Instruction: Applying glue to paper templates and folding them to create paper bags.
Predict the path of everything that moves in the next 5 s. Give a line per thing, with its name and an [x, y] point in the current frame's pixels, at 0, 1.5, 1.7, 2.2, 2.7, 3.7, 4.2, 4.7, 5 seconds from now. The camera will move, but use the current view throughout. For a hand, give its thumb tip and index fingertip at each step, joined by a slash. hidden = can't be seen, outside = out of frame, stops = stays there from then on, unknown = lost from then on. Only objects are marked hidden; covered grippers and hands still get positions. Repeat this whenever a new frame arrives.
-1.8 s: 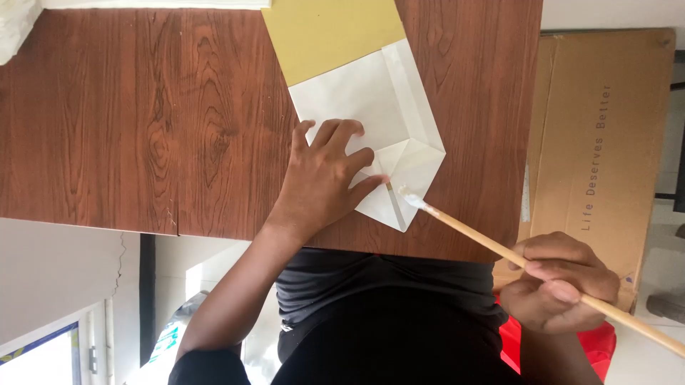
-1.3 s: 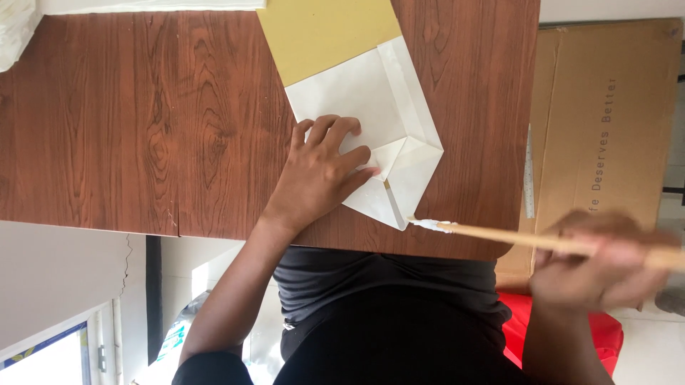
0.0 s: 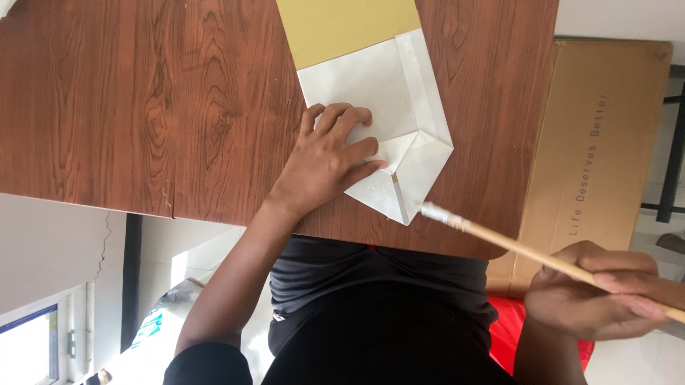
wooden glue brush: [565, 267] [552, 275] [564, 308] [556, 305] [570, 318] hidden hidden outside [639, 90]
white paper bag: [377, 110] [374, 127] [369, 130] [377, 128] [374, 125] [371, 118] [375, 114] [375, 125] [373, 127]
yellow cardboard template: [351, 34] [342, 36] [333, 40] [342, 34] [343, 25] [345, 5] outside [345, 7] [343, 9]
left hand: [384, 157]/[364, 153] [385, 171]/[367, 154] [384, 173]/[363, 156] [380, 169]/[367, 156] [379, 168]/[363, 160] [376, 163]/[365, 149] [374, 160]/[365, 147] [378, 167]/[365, 154] [377, 166]/[365, 153]
right hand: [651, 309]/[619, 274] [574, 292]/[554, 269] [590, 328]/[560, 293] [580, 322]/[544, 287] [594, 336]/[562, 297] unknown

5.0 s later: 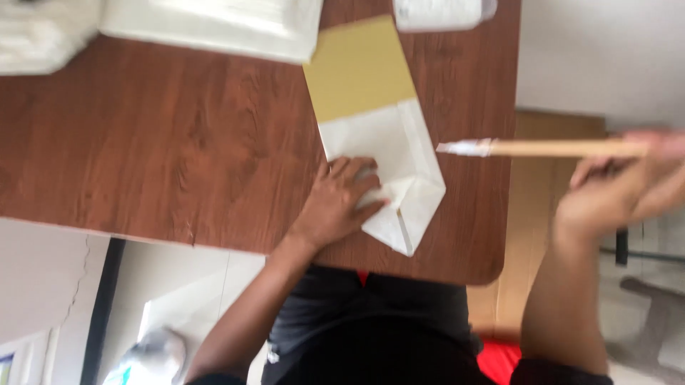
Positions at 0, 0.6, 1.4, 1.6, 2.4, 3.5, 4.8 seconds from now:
wooden glue brush: [578, 148] [556, 308] [547, 304] [548, 291] [553, 240] hidden hidden
white paper bag: [382, 169] [381, 163] [382, 161] [384, 159] [387, 156] [385, 165] [387, 162]
right hand: [659, 150]/[671, 142] [566, 308]/[551, 303] [577, 313]/[552, 304] [579, 302]/[554, 290] [598, 240]/[569, 239] unknown

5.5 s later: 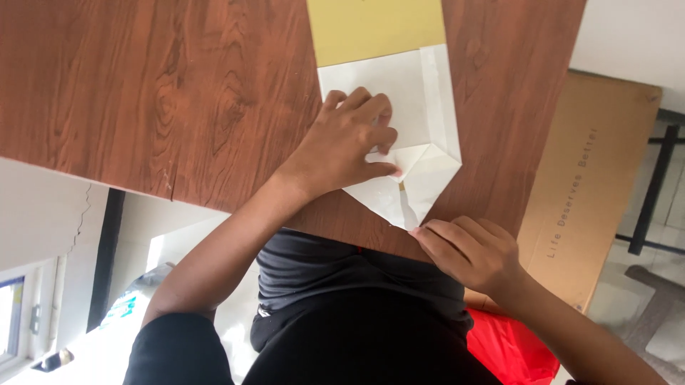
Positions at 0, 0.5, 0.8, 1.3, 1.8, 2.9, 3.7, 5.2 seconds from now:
left hand: [389, 168]/[380, 152] [361, 191]/[375, 162] [359, 206]/[376, 162] [370, 203]/[380, 160] [376, 209]/[369, 200] [365, 200]/[371, 205] [387, 199]/[377, 193] [401, 168]/[389, 154]
right hand: [421, 239]/[420, 232] [421, 224]/[423, 218] [419, 220]/[426, 192] [424, 215]/[422, 187] [423, 195]/[431, 197] [422, 200]/[422, 205] [420, 190]/[424, 189] [410, 164]/[424, 165]

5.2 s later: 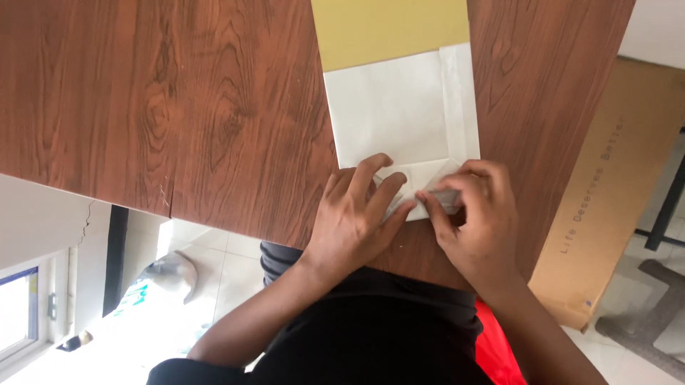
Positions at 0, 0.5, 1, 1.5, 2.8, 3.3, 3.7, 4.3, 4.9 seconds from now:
white paper bag: [402, 130] [405, 133] [411, 134] [430, 144] [357, 338] [222, 366] [250, 326] [452, 260] outside
yellow cardboard template: [393, 33] [403, 37] [422, 21] [446, 15] [226, 351] outside [10, 296] outside [425, 182]
left hand: [413, 193]/[401, 176] [410, 185]/[411, 159] [416, 183]/[419, 157] [446, 253]/[430, 224] [233, 345]/[266, 273] outside/[110, 331] [99, 347]/[84, 288] outside [385, 154]/[272, 78]
right hand: [424, 182]/[440, 186] [437, 186]/[466, 182] [440, 204]/[467, 145] [474, 253]/[487, 243] [387, 368]/[397, 383] outside/[321, 352] [347, 341]/[348, 333] [500, 320]/[515, 339] [610, 336]/[646, 317]

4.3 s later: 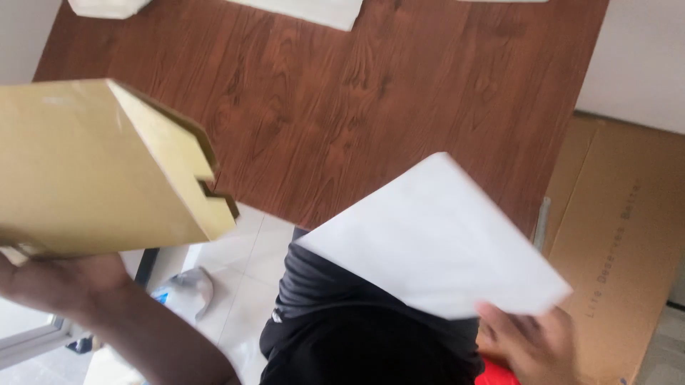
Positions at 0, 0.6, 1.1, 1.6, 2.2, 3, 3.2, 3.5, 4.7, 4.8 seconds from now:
white paper bag: [437, 237] outside [399, 207] [400, 96] outside outside outside outside stops
yellow cardboard template: [96, 169] [406, 161] [412, 154] stops
left hand: outside/[8, 189] [380, 127]/[311, 68] [343, 298]/[339, 288] [109, 92]/[143, 101] outside outside outside outside outside outside
right hand: [481, 301]/[495, 323] [580, 316]/[610, 296] [391, 291]/[395, 297] unknown

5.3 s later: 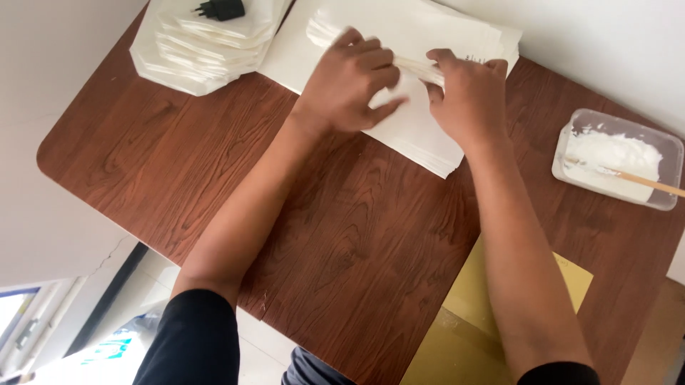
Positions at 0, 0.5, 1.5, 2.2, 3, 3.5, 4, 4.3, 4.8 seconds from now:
stack of folded white papers: [412, 41] [424, 39] [462, 42] [467, 56] hidden hidden [511, 43] [503, 37] [476, 38]
white paper sheet: [369, 91] [369, 91] [376, 71] [380, 75] [385, 75] [385, 73] [399, 85] [402, 98] [377, 155]
left hand: [408, 100]/[391, 87] [432, 167]/[451, 130] [440, 124]/[461, 98] [452, 166]/[462, 110] [458, 149]/[457, 87] [458, 146]/[448, 79] [457, 211]/[466, 118] [407, 205]/[456, 162] [430, 229]/[461, 241]
right hand: [432, 84]/[430, 56] [452, 52]/[455, 44] [486, 32]/[492, 50] [490, 32]/[484, 29] unknown

